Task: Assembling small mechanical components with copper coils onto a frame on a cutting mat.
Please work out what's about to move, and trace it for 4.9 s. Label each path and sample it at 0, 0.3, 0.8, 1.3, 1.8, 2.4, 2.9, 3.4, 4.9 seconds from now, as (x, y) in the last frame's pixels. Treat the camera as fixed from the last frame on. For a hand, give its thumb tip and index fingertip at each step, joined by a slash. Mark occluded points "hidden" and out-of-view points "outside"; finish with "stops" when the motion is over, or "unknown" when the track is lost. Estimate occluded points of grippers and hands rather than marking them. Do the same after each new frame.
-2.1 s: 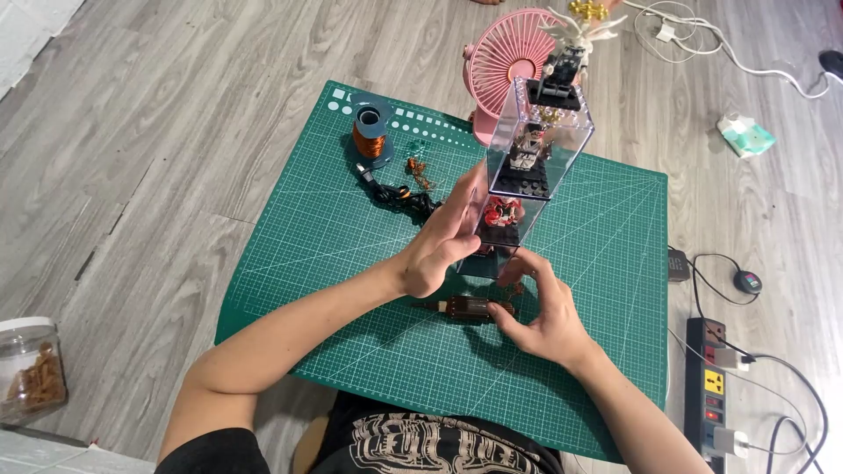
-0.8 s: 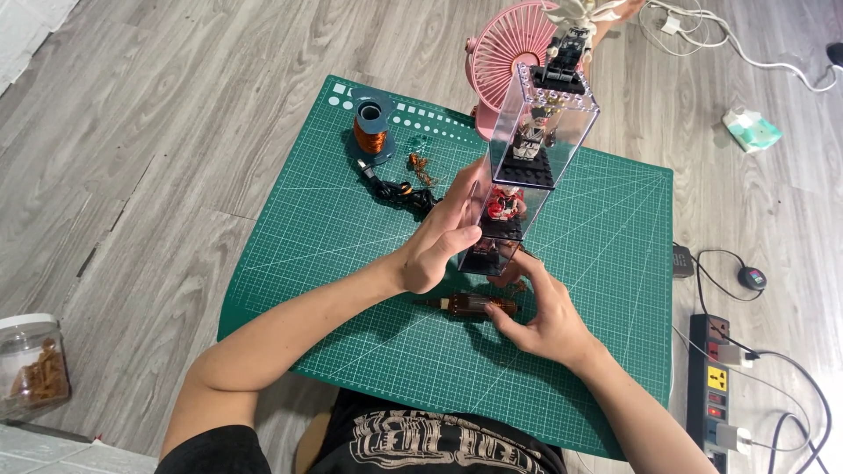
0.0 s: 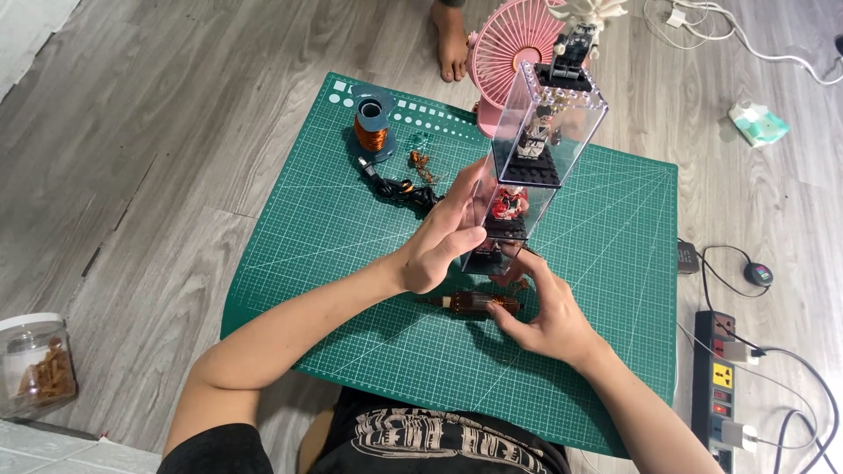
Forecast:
stack of clear minifigure display cases: (523, 169) (520, 164) (516, 164) (502, 148) (493, 135) (492, 135) (492, 136) (493, 136) (455, 125)
left hand: (486, 238)/(507, 151) (481, 225)/(498, 144) (481, 225)/(502, 141) (475, 209)/(488, 135) (465, 188)/(477, 124) (462, 187)/(476, 118) (462, 189)/(477, 118) (464, 191)/(480, 119) (410, 134)/(475, 163)
right hand: (492, 308)/(505, 245) (492, 308)/(506, 247) (491, 309)/(505, 249) (489, 304)/(501, 248) (466, 286)/(469, 229) (454, 290)/(466, 228) (457, 292)/(467, 231) (458, 292)/(469, 230) (447, 290)/(437, 240)

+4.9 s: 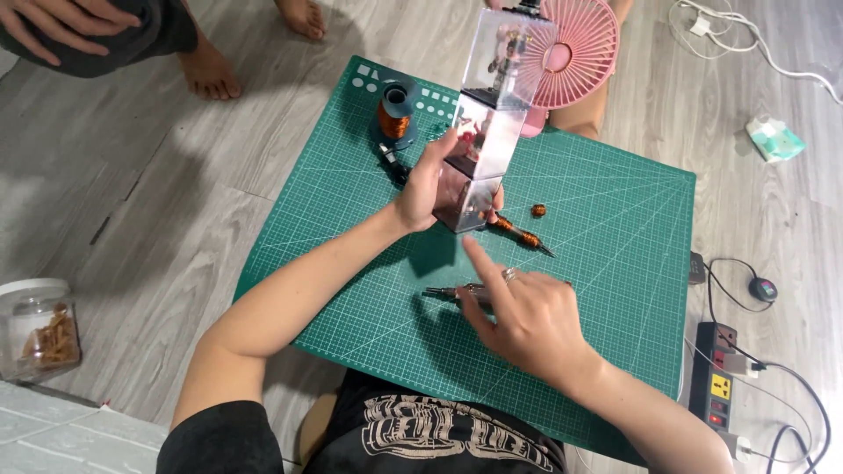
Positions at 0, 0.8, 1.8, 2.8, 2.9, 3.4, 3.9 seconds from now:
stack of clear minifigure display cases: (487, 121) (486, 122) (337, 33) outside hidden hidden hidden
copper-wound motor armature: (472, 295) (472, 295) (472, 295) (472, 295) (472, 295) (513, 304) (528, 271)
left hand: (442, 127)/(503, 161) (446, 111)/(491, 150) (310, 37)/(347, 37) (480, 183)/(482, 162) (520, 270)/(535, 249) (502, 313)/(520, 290) (526, 275)/(539, 266)
right hand: (468, 285)/(463, 233) (474, 254)/(460, 215) (530, 271)/(528, 232) (548, 248)/(564, 209) (562, 239)/(583, 201) (569, 242)/(579, 210) (567, 245)/(568, 214)

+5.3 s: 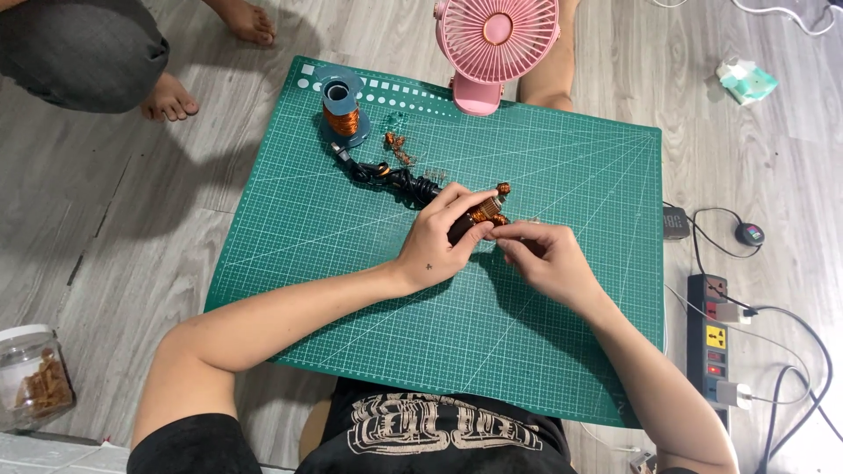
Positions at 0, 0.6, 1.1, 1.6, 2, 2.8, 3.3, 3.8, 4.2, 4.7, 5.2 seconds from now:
copper-wound motor armature: (474, 219) (474, 228) (489, 235) (486, 237) (485, 255) (484, 247) (476, 221) (487, 256) (492, 249) (482, 221) (486, 228)
small copper coil with loose wire: hidden hidden hidden (524, 256) (508, 211) hidden hidden hidden hidden (548, 279) (562, 253)
left hand: (489, 221)/(498, 189) (492, 229)/(496, 208) (491, 245)/(513, 212) (500, 242)/(509, 220) (502, 258)/(500, 245) (500, 255)/(508, 233) (496, 231)/(490, 205) (495, 267)/(503, 243) (495, 258)/(511, 224) (499, 232)/(504, 198) (502, 235)/(506, 206)
right hand: (505, 242)/(492, 235) (521, 244)/(502, 248) (536, 227)/(525, 236) (533, 224)/(518, 227) (512, 227)/(504, 225) (515, 218)/(514, 210) (514, 247)/(509, 238) (517, 233)/(515, 237) (525, 219)/(525, 216) (525, 224)/(521, 218) (519, 239)/(508, 243)

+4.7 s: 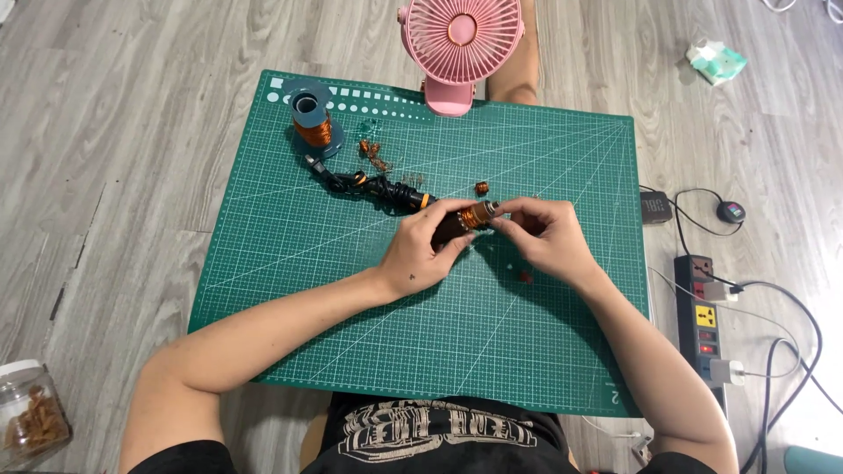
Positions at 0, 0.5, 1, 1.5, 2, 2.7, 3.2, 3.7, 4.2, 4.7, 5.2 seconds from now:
copper-wound motor armature: (456, 224) (460, 230) (470, 264) (457, 251) (447, 240) (450, 225) (446, 235) (445, 242) (438, 242) (434, 231) (428, 225)
small copper coil with loose wire: (524, 276) (534, 251) hidden hidden hidden (469, 251) (468, 250) hidden hidden hidden hidden
left hand: (473, 234)/(476, 201) (477, 237)/(479, 208) (492, 270)/(485, 256) (488, 263)/(483, 238) (482, 255)/(469, 239) (469, 233)/(472, 228) (463, 231)/(468, 234) (462, 227)/(465, 230) (458, 223)/(457, 230) (458, 225)/(454, 220) (459, 221)/(447, 219)
right hand: (499, 224)/(494, 219) (493, 240)/(482, 244) (494, 241)/(495, 237) (497, 239)/(494, 225) (492, 242)/(487, 242) (485, 244)/(480, 247) (480, 236)/(480, 242) (481, 225)/(478, 228) (484, 221)/(479, 225) (478, 248)/(476, 253) (491, 209)/(487, 206)

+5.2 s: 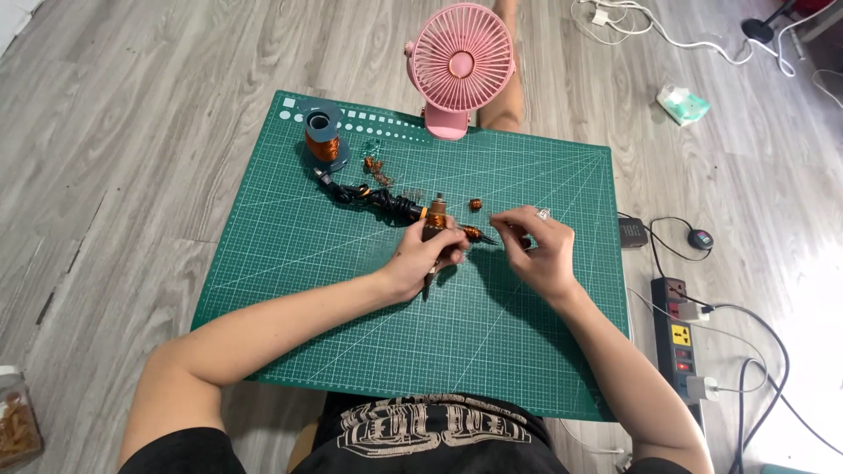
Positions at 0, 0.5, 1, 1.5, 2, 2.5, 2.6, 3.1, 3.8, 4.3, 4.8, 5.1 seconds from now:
small copper coil with loose wire: hidden hidden (483, 282) (495, 238) (495, 244) (493, 275) (498, 274) (495, 237) (498, 263) (504, 262) stops
left hand: (463, 232)/(451, 230) (453, 224)/(443, 226) (452, 217)/(442, 221) (476, 251)/(451, 233) (478, 258)/(453, 240) (478, 253)/(455, 239) (475, 253)/(453, 238) (474, 257)/(455, 241) (476, 252)/(451, 239) (480, 251)/(452, 239) (479, 258)/(452, 240) (475, 259)/(452, 239)
right hand: (495, 221)/(491, 217) (489, 256)/(485, 255) (492, 281)/(482, 269) (504, 249)/(498, 227) (498, 246)/(495, 236) (493, 267)/(488, 264) (500, 270)/(493, 265) (502, 232)/(497, 225) (492, 244)/(494, 227) (492, 241)/(492, 232) stops

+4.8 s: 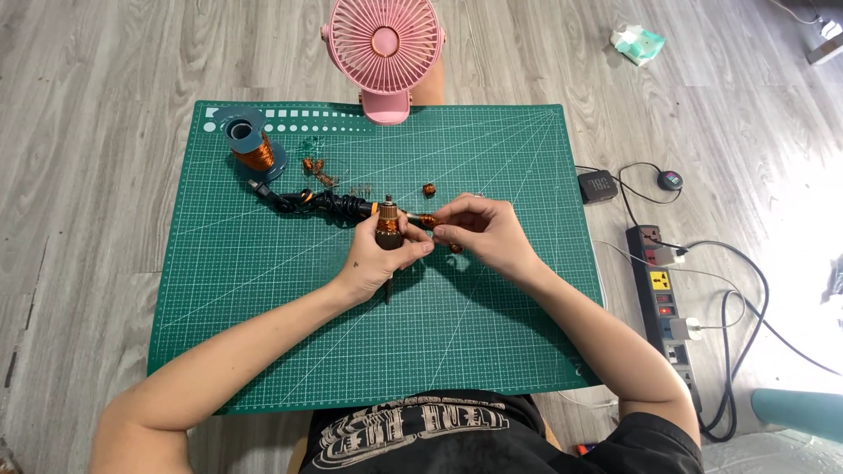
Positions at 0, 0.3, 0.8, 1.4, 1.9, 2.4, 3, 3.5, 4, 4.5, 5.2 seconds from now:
small copper coil with loose wire: (456, 246) (456, 253) (449, 260) (448, 227) (436, 257) (431, 255) (430, 261) (430, 264) (430, 268) (461, 198) (475, 201)
left hand: (430, 247)/(400, 233) (428, 249)/(400, 233) (425, 246)/(402, 233) (427, 247)/(403, 233) (425, 240)/(406, 235) (424, 237)/(404, 232) (427, 239)/(405, 231) (425, 243)/(405, 235) (422, 232)/(400, 226) stops
right hand: (438, 232)/(438, 219) (440, 232)/(434, 224) (445, 242)/(442, 226) (447, 235)/(444, 215) (445, 254)/(435, 230) (439, 260)/(425, 247) (440, 259)/(429, 254) (445, 222)/(441, 218) (437, 267)/(430, 263) (465, 197)/(461, 196) (482, 196)/(477, 194)

